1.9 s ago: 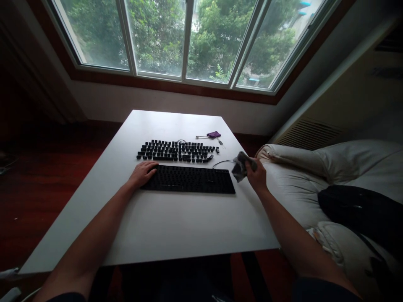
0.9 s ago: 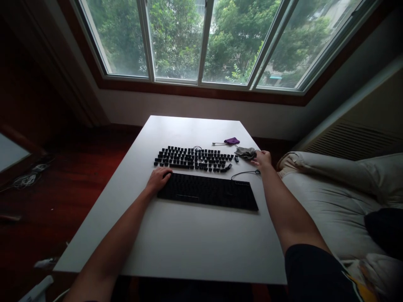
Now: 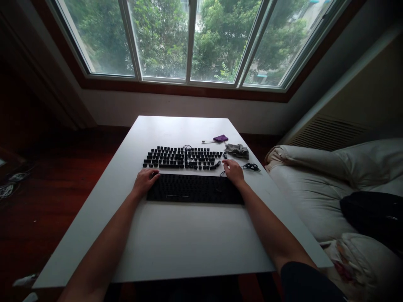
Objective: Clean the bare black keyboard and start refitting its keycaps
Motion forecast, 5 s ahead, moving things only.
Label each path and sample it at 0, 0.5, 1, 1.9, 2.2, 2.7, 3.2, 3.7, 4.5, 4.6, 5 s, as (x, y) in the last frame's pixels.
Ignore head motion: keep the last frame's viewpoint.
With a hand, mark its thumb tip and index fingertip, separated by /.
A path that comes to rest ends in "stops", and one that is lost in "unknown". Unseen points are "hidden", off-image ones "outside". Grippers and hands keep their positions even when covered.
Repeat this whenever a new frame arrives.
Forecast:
long black keycap: (218, 164) (218, 164) (218, 164) (217, 166) (217, 166) (218, 166) (218, 165) (222, 163) (234, 171) (238, 174) (246, 194)
left hand: (159, 175)/(160, 173) (158, 172)/(158, 172) (138, 160)/(142, 161) (142, 162)/(144, 161) (143, 163)/(145, 162) stops
right hand: (226, 165)/(222, 163) (223, 163)/(219, 159) (222, 165)/(218, 161) (222, 167)/(219, 164) (223, 167)/(220, 164) (223, 166)/(219, 163) (223, 167)/(221, 164) (224, 166)/(223, 163) (235, 169)/(234, 168) (238, 172)/(237, 172) (247, 197)/(246, 189)

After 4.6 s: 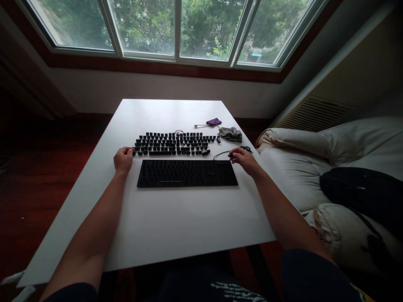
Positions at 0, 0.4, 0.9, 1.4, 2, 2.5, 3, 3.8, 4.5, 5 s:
long black keycap: (231, 156) (239, 176) (234, 175) (237, 176) stops
left hand: (131, 150)/(133, 150) (131, 151)/(133, 150) (132, 151)/(134, 150) (132, 151)/(134, 150) (132, 151)/(135, 151) (144, 157)/(146, 158) stops
right hand: (231, 154)/(231, 154) (240, 178)/(239, 171) (238, 178)/(233, 175) (239, 177)/(235, 174) (239, 181)/(236, 174) (240, 180)/(236, 175) (238, 183)/(236, 179) (239, 183)/(236, 179) (239, 182)/(236, 178) (240, 180)/(237, 176)

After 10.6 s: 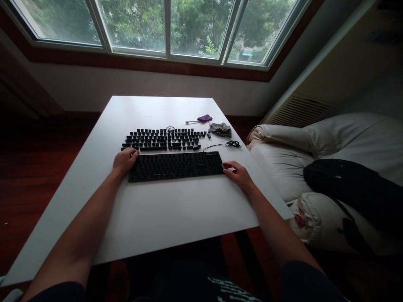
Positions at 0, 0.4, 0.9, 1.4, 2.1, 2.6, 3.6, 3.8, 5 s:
long black keycap: (196, 148) (196, 148) (196, 148) (196, 148) (196, 148) (196, 148) (196, 148) (196, 147) (221, 166)
right hand: (225, 170)/(223, 165) (225, 171)/(222, 164) (224, 171)/(220, 167) (225, 172)/(222, 165) (227, 174)/(224, 169) (225, 174)/(222, 168) (201, 148)/(199, 144) (201, 148)/(198, 145) (223, 171)/(221, 169)

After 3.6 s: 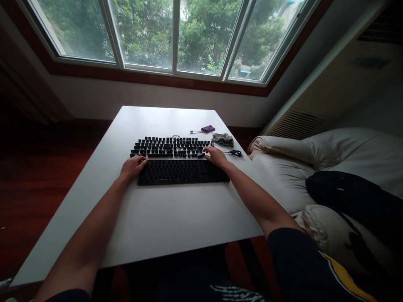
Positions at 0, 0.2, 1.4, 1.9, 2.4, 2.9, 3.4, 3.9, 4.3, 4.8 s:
long black keycap: (201, 156) (201, 155) (226, 174) (226, 174) (224, 174) (223, 175) (224, 176) (224, 176) hidden hidden
right hand: (206, 156)/(204, 153) (205, 156)/(203, 153) (227, 178)/(225, 176) (227, 179)/(224, 177) (227, 179)/(225, 179) (227, 179)/(225, 179) (227, 179)/(224, 178) (226, 179)/(224, 180) (210, 161)/(209, 162) (202, 157)/(200, 155)

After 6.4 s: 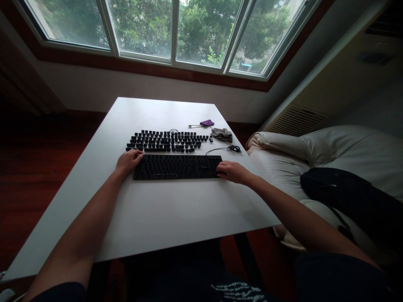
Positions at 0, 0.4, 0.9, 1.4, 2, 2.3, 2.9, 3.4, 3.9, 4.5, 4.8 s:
small black keycap: (192, 150) (192, 150) (192, 150) (192, 150) (192, 150) (192, 150) (193, 147) (207, 162) (207, 169) stops
right hand: (220, 175)/(219, 174) (219, 175)/(218, 174) (218, 176)/(219, 177) (217, 176)/(217, 177) (205, 160)/(206, 160) (196, 152)/(195, 149) (195, 150)/(195, 148) (209, 167)/(209, 165) (210, 174)/(209, 172) stops

